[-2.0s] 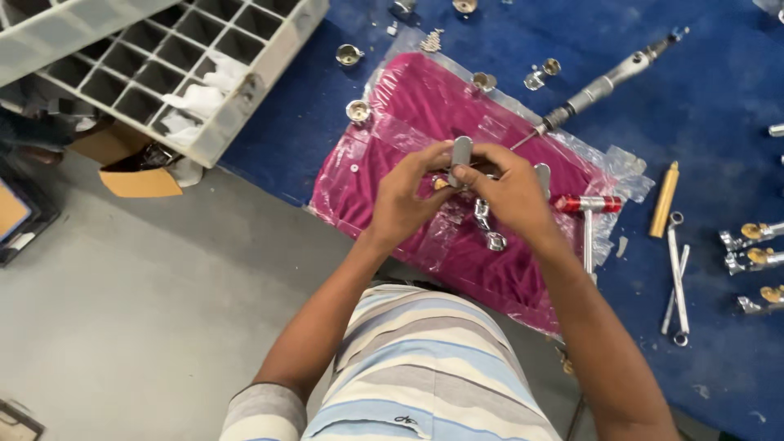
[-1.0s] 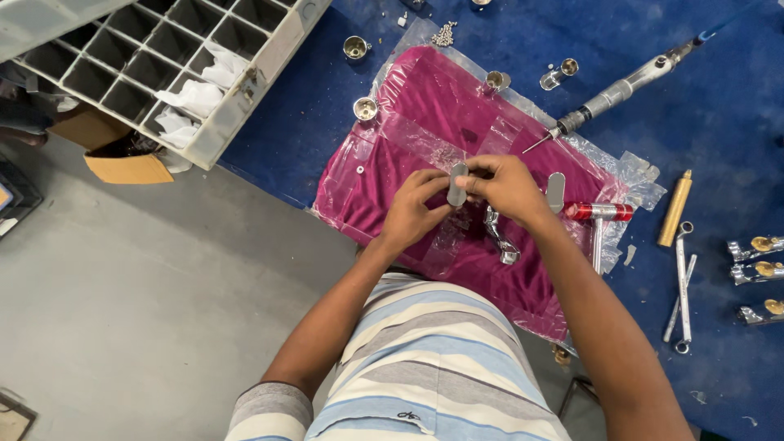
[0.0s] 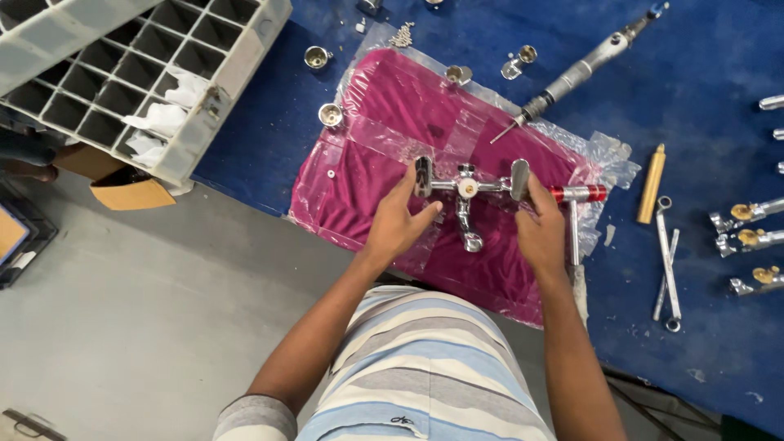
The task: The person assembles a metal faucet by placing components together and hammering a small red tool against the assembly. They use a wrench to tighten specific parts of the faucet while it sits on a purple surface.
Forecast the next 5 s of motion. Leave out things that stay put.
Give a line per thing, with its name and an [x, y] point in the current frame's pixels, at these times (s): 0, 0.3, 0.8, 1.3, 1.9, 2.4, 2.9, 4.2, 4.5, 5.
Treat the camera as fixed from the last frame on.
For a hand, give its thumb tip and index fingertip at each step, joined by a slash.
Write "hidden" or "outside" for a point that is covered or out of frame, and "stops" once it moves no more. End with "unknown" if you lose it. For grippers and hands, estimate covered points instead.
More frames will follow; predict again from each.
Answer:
chrome faucet body: [467, 192] [466, 192] [473, 197] [472, 195] [462, 188] [465, 184] [463, 202] [507, 215] [509, 223] [501, 224]
chrome lever handle: [423, 175] [427, 170] [433, 175] [433, 187] [434, 187] [433, 184] [430, 195] hidden hidden hidden
chrome lever handle: [519, 180] [518, 186] [527, 190] [525, 190] [525, 190] [525, 190] [525, 190] [553, 199] [572, 211] [566, 220]
red-headed mallet: [575, 235] [575, 235] [575, 235] [575, 235] [575, 235] [575, 235] [575, 235] [655, 237] [626, 211] [624, 230]
left hand: [440, 206]/[410, 157] [441, 202]/[418, 148] [424, 204]/[425, 167] [421, 201]/[423, 178] [420, 204]/[423, 180] [421, 204]/[424, 177] [420, 221]/[418, 176] [559, 200]/[550, 187] [559, 221]/[543, 204] [554, 235]/[543, 216]
right hand: [525, 210]/[532, 172] [515, 221]/[533, 177] [523, 224]/[525, 202] [413, 193]/[438, 184] [416, 201]/[433, 179] [413, 200]/[433, 177] [469, 200]/[480, 186] [656, 261]/[645, 273] [622, 237]/[615, 243] [625, 244]/[618, 255]

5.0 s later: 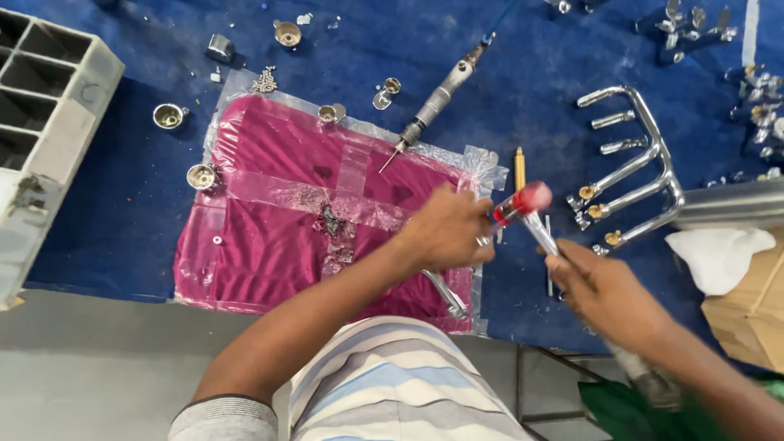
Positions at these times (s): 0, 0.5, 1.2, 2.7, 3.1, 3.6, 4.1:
chrome faucet body: [441, 255] [395, 227] [419, 229] [418, 247] [396, 234] [380, 219] [387, 217]
chrome lever handle: hidden [348, 213] [399, 189] hidden hidden [333, 208] [342, 205]
chrome lever handle: [490, 233] [440, 213] [459, 216] [464, 220] [439, 233] [428, 203] [432, 201]
red-headed mallet: [548, 245] [524, 233] [543, 224] [566, 220] [549, 264] [507, 249] [507, 249]
left hand: [489, 254]/[474, 237] [355, 214]/[360, 218] [402, 213]/[400, 188] [457, 236]/[440, 216] [394, 225]/[390, 213] [333, 220]/[329, 199] [338, 223]/[329, 187]
right hand: [550, 255]/[545, 262] [522, 242]/[527, 226] [542, 240]/[532, 233] [559, 238]/[540, 232] [550, 281]/[557, 273] [449, 231]/[448, 196] [451, 233]/[445, 195]

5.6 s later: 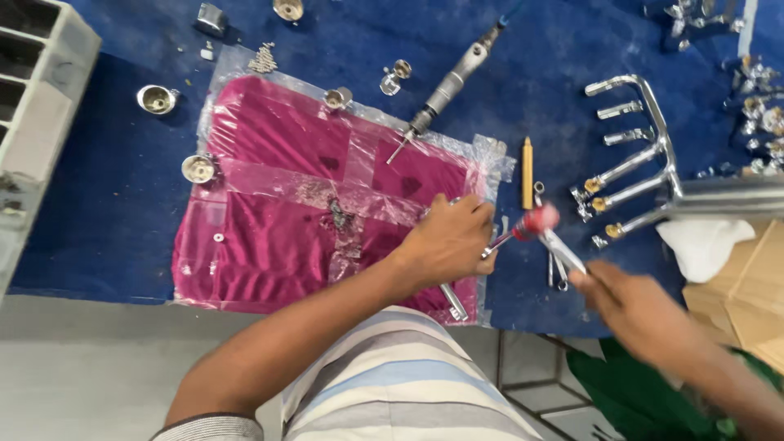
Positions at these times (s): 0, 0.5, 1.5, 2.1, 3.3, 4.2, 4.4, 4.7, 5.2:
chrome faucet body: [451, 263] [412, 223] [423, 216] [414, 228] [382, 255] [395, 270] [401, 269] [393, 257] [394, 253]
chrome lever handle: hidden [369, 212] [383, 205] hidden [348, 269] [348, 281] [354, 284] [352, 271] [353, 261]
chrome lever handle: [496, 244] [461, 211] [470, 201] [462, 213] [436, 232] [443, 227] [444, 226] [447, 224] [453, 228]
red-headed mallet: [567, 257] [517, 254] [533, 242] stops
left hand: [493, 260]/[471, 240] [371, 219]/[374, 209] [354, 241]/[362, 217] [428, 229]/[429, 198] [413, 242]/[410, 245] [413, 246]/[409, 246] [415, 240]/[413, 242] [420, 236]/[418, 242] [424, 248]/[411, 247]
right hand: [576, 283]/[592, 300] [508, 260]/[519, 239] [465, 266]/[477, 239] [472, 244]/[465, 209] [432, 235]/[447, 226] [429, 213]/[439, 228] [433, 210]/[442, 220] [427, 222]/[448, 195] [456, 184]/[427, 174]

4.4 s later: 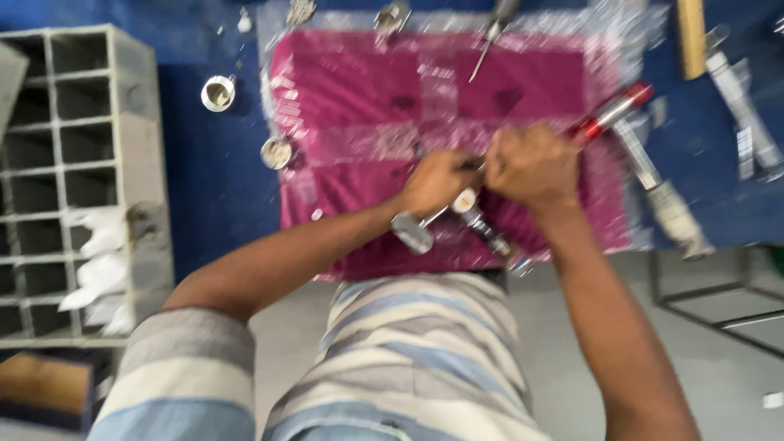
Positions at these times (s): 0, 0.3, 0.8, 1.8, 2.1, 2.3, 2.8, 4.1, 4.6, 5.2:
chrome faucet body: [466, 202] [455, 189] [456, 185] [469, 177] [476, 174] [484, 186] [488, 175] [495, 136] [500, 133] [501, 133]
chrome lever handle: [413, 233] [409, 217] [408, 207] [419, 197] [426, 192] [434, 205] [443, 197] [435, 179] [440, 176] [443, 168]
chrome lever handle: [510, 159] [513, 158] [523, 156] [530, 144] [530, 144] [540, 152] [540, 131] hidden hidden hidden
gray pneumatic screwdriver: [502, 12] [502, 12] [502, 12] outside outside outside outside [455, 164] [430, 147] [421, 152]
left hand: [476, 173]/[475, 173] [482, 166]/[481, 170] [490, 178]/[473, 178] [409, 203]/[423, 186] [415, 199]/[424, 188] [419, 208]/[430, 187] [443, 206]/[455, 186] [413, 160]/[434, 178] [416, 159]/[436, 178] [419, 151]/[441, 173]
right hand: [495, 135]/[508, 146] [485, 160]/[512, 115] [524, 93]/[482, 85] outside outside outside outside [467, 159]/[477, 152] [452, 138]/[465, 129] [442, 155]/[468, 147]

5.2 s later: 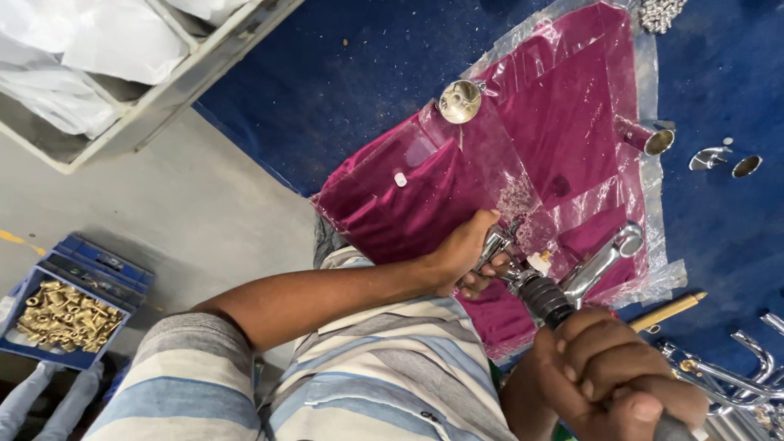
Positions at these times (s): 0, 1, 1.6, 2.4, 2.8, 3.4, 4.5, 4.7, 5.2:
chrome faucet body: [554, 272] [539, 334] [555, 332] [496, 316] [435, 323] [436, 317] [439, 336] [431, 346] [510, 323]
chrome lever handle: [492, 247] [532, 300] [537, 299] [443, 332] [378, 363] hidden hidden hidden [463, 364]
chrome lever handle: hidden [580, 372] [602, 366] [556, 352] [503, 329] [485, 329] [487, 345] [476, 354] [580, 350]
red-headed mallet: [627, 399] [627, 399] [627, 399] [627, 399] [627, 399] [525, 421] outside outside outside
gray pneumatic screwdriver: [600, 361] outside outside stops
left hand: [495, 215]/[493, 259] [545, 306]/[563, 286] [561, 294]/[570, 262] [523, 334]/[520, 307] [470, 328]/[432, 320] [472, 323]/[435, 304] [470, 341]/[435, 316] [464, 352]/[428, 331] [581, 342]/[538, 317]
right hand: [603, 375]/[621, 387] outside [647, 405]/[642, 357] [582, 337]/[561, 324] [490, 317]/[493, 297] [524, 364]/[517, 342] [517, 377]/[518, 355] [536, 381]/[547, 357] [485, 396]/[511, 374]

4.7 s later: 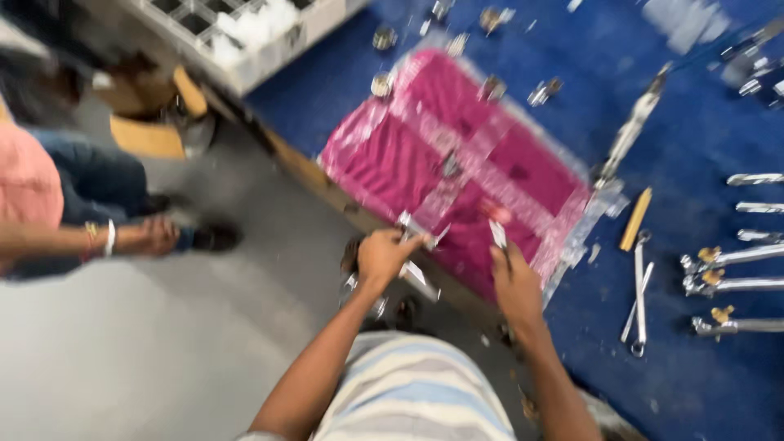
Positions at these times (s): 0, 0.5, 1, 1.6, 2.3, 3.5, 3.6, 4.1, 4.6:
chrome faucet body: [408, 257] [446, 203] [464, 170] [457, 168] [450, 199] [443, 201] [437, 196] [433, 200] [423, 204]
chrome lever handle: hidden [410, 195] [439, 124] [439, 124] [439, 124] [439, 124] [439, 124] [439, 124] [412, 119]
chrome lever handle: [437, 238] [503, 208] [505, 206] [494, 182] [501, 219] [548, 205] [524, 216] [526, 247] [526, 247]
red-headed mallet: [501, 241] [586, 238] stops
steel ring wrench: [639, 294] [639, 294] [639, 294] [639, 294] [639, 294] [639, 294] [639, 294] [644, 289] [470, 255]
left hand: [429, 241]/[405, 256] [495, 197]/[471, 211] [481, 205]/[477, 205] [473, 211]/[447, 216] [497, 191]/[490, 194] [468, 211]/[464, 204] [462, 206]/[471, 197] [454, 207]/[487, 194] [441, 214]/[466, 226]
right hand: [496, 252]/[502, 248] [461, 273]/[471, 247] [517, 224]/[517, 215] [499, 170]/[482, 175] [506, 226]/[506, 221] [533, 197]/[545, 186] [509, 215]/[531, 203] [633, 295]/[642, 294] [467, 274]/[457, 271]

